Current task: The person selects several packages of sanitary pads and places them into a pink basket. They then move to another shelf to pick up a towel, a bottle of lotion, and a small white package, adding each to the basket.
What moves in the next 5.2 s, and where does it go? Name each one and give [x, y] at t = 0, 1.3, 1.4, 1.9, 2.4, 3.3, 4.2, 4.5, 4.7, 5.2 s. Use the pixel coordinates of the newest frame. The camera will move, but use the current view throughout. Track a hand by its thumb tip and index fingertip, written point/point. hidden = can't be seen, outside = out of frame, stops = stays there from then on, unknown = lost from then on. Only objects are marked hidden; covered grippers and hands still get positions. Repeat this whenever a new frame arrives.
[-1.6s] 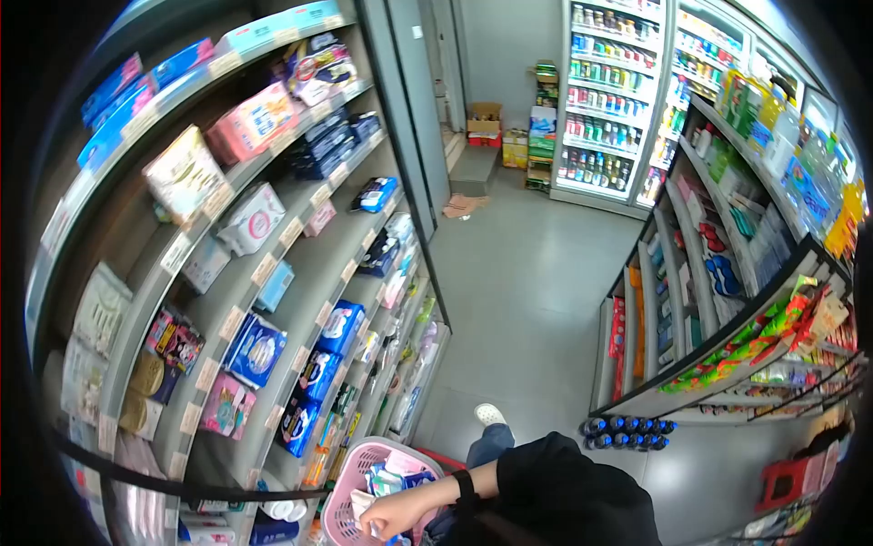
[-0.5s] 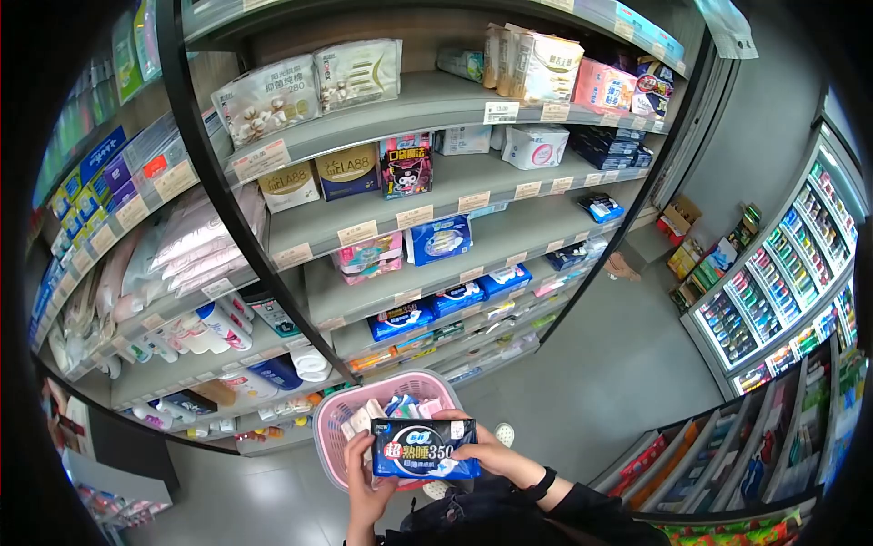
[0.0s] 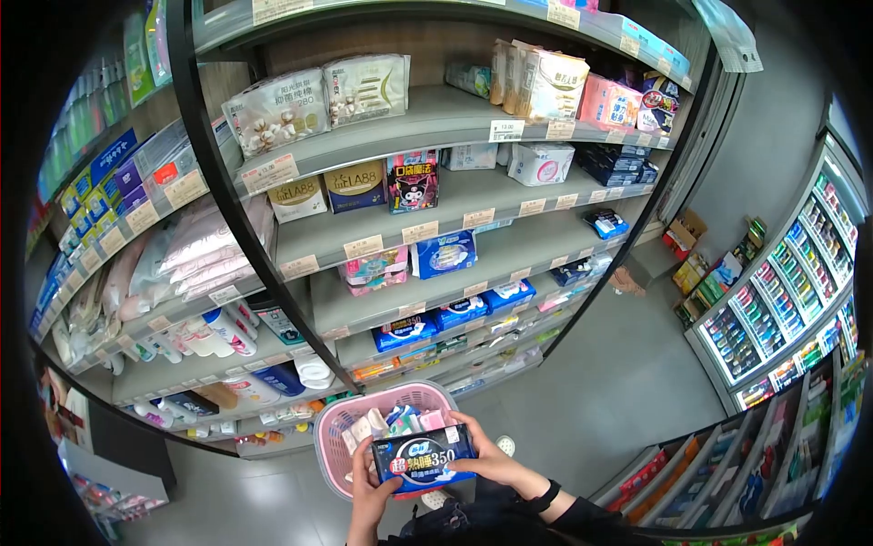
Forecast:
dark blue 350 sanitary pad pack: [423, 459] [408, 335] stops
blue sanitary pad pack with white oval: hidden [448, 422] [448, 422] [444, 431] [439, 438] [438, 440] [435, 461] [439, 441] [448, 427] [463, 398]
left hand: [401, 481]/[368, 436] [379, 326]/[370, 322] [380, 328]/[370, 322] [427, 424]/[421, 415] [433, 442]/[425, 433] [424, 463]/[406, 439] [408, 458]/[397, 439] [436, 454]/[405, 423] [446, 442]/[415, 413] [457, 415]/[434, 391]
right hand: [450, 466]/[448, 415] [503, 398]/[492, 385] [505, 394]/[495, 380] [516, 377]/[505, 365] [515, 386]/[505, 373] [459, 462]/[460, 431] [471, 464]/[476, 443] [470, 451]/[476, 433] [477, 439]/[484, 422] [485, 413]/[492, 398]

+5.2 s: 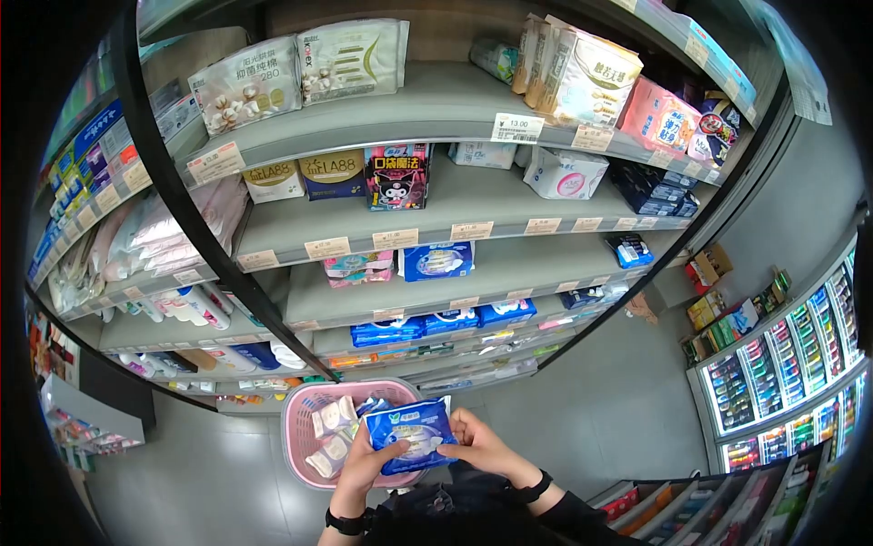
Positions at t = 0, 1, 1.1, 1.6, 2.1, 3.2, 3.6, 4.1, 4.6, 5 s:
blue sanitary pad pack with white oval: [412, 435] [446, 269] [445, 269] [437, 268] stops
white and lavender pad pack: [334, 416] [334, 416] [334, 416] [334, 416] [334, 416] [333, 418] [410, 448] [431, 442] [430, 437] [423, 437]
left hand: [408, 445]/[391, 412] [368, 459]/[358, 434] [362, 465]/[352, 442] [337, 478]/[331, 460] [332, 444]/[334, 438] [341, 432]/[344, 427] [387, 456]/[396, 445] [333, 445]/[308, 439] [340, 465]/[319, 449] [339, 465]/[322, 454]
right hand: [439, 449]/[450, 435] [462, 283]/[474, 252] [460, 280]/[473, 251] [461, 278]/[479, 254] [491, 374]/[488, 369] [477, 422]/[477, 409] [409, 448]/[422, 405] [432, 444]/[456, 407] [431, 439]/[455, 404] [429, 435]/[454, 403]

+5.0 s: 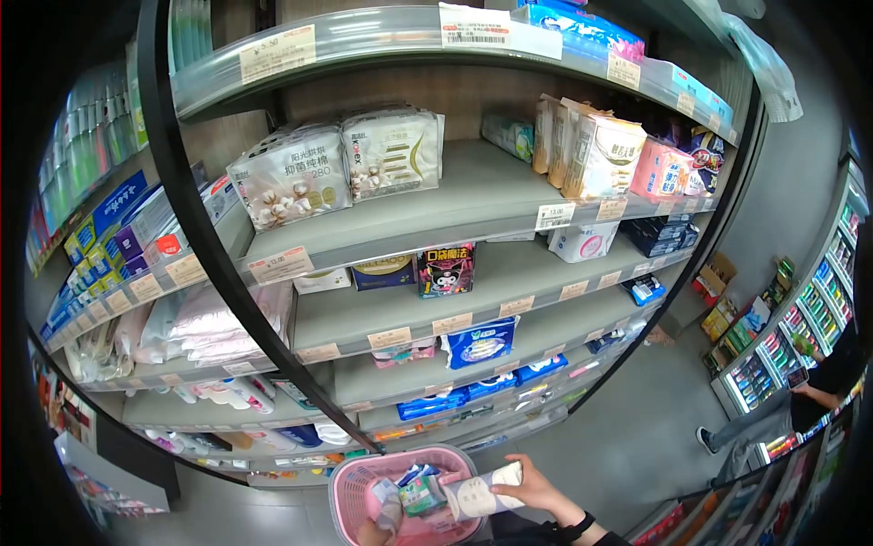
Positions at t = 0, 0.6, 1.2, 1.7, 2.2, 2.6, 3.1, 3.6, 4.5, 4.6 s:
white and lavender pad pack: [484, 493] [461, 504] [513, 463] [553, 420] [559, 392] [568, 406] [556, 420] [492, 427] [382, 375] [378, 372]
white and lavender pad pack: [389, 513] [377, 512] [442, 485] [534, 422] [548, 402] [560, 384] [546, 399] [477, 417] [361, 377] [356, 373]
left hand: [392, 530]/[373, 523] [356, 526]/[357, 515] [420, 506]/[414, 490] [528, 444]/[512, 427] [545, 423]/[530, 415] [559, 413]/[533, 400] [550, 430]/[524, 415] [487, 451]/[455, 441] [391, 378]/[366, 376] [386, 371]/[359, 369]
right hand: [492, 490]/[509, 458] [490, 506]/[491, 471] [539, 447]/[524, 429] [563, 396]/[542, 397] [574, 394]/[561, 385] [580, 391]/[565, 376] [570, 402]/[554, 386] [583, 390]/[558, 373] [586, 413]/[564, 403] [585, 412]/[564, 402]

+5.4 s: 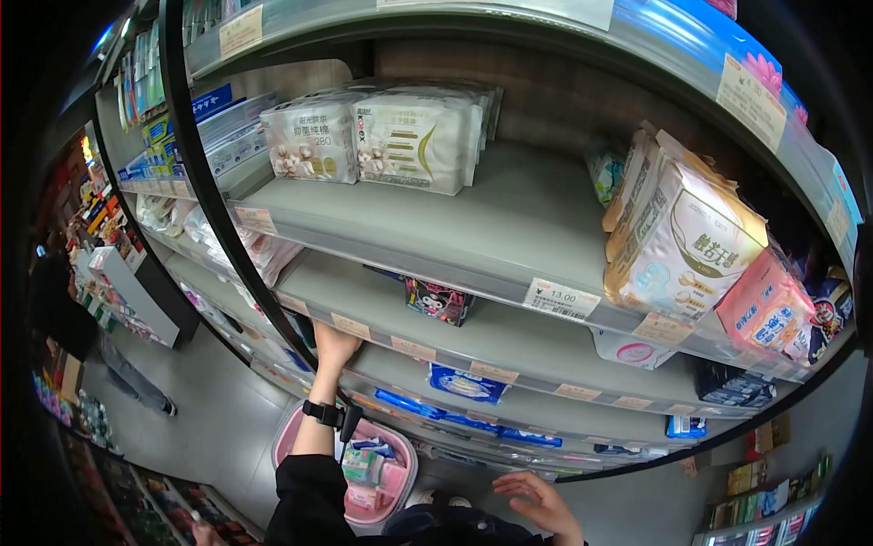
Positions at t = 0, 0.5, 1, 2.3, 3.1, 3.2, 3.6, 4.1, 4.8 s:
left hand: [362, 321]/[344, 299] [363, 320]/[353, 304] [376, 331]/[359, 308] [467, 391]/[457, 370] [491, 406]/[488, 389] [495, 405]/[492, 387] [489, 419]/[488, 407] [425, 469]/[422, 469] [407, 490]/[403, 490]
right hand: [509, 502]/[503, 479] [511, 497]/[505, 476] [504, 496]/[498, 474] [514, 500]/[512, 477] [518, 510]/[515, 488] [519, 511]/[515, 489] [528, 515]/[522, 495] [539, 515]/[529, 504] [509, 527]/[499, 518]

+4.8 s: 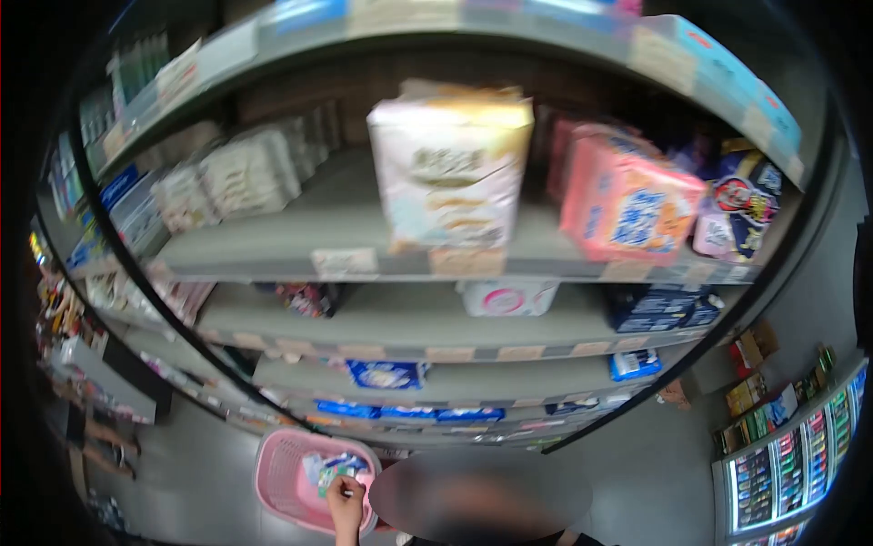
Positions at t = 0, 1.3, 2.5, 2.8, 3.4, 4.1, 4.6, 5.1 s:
green sanitary pad pack: [331, 478] [344, 477] [433, 528] [426, 533] [418, 533] [414, 530] [420, 526] [424, 532]
left hand: [360, 488]/[355, 489] [342, 483]/[315, 477] [418, 543]/[401, 490] outside/[407, 507] outside/[399, 514] outside/[395, 519] outside/[401, 518] outside/[405, 510]
right hand: [455, 505]/[444, 498] outside outside/[451, 509] outside/[436, 512] outside/[428, 517] outside/[420, 531] outside/[430, 521] outside/[432, 515]

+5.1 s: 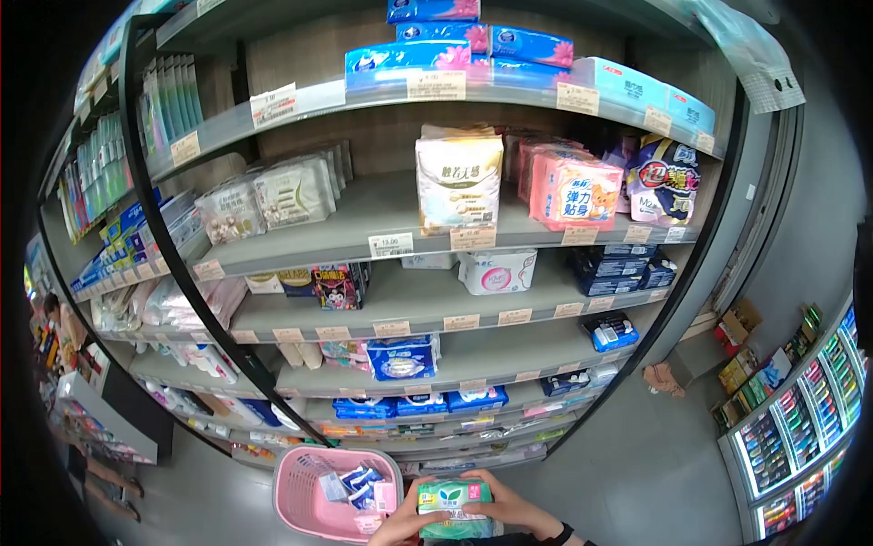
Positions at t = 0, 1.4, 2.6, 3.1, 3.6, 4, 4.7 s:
green sanitary pad pack: [454, 508] [333, 415] [340, 367] [341, 364] [342, 365] [353, 365] [340, 363]
left hand: [446, 517]/[435, 482] [343, 431]/[306, 405] [354, 379]/[316, 355] [354, 371]/[321, 352] [350, 389]/[329, 344] [354, 380]/[351, 344] [358, 492]/[351, 479]
right hand: [463, 507]/[462, 478] [470, 513]/[474, 476] [487, 504]/[489, 474] [490, 501]/[492, 472] [486, 501]/[485, 473] [494, 498]/[495, 469] [467, 512]/[466, 487]

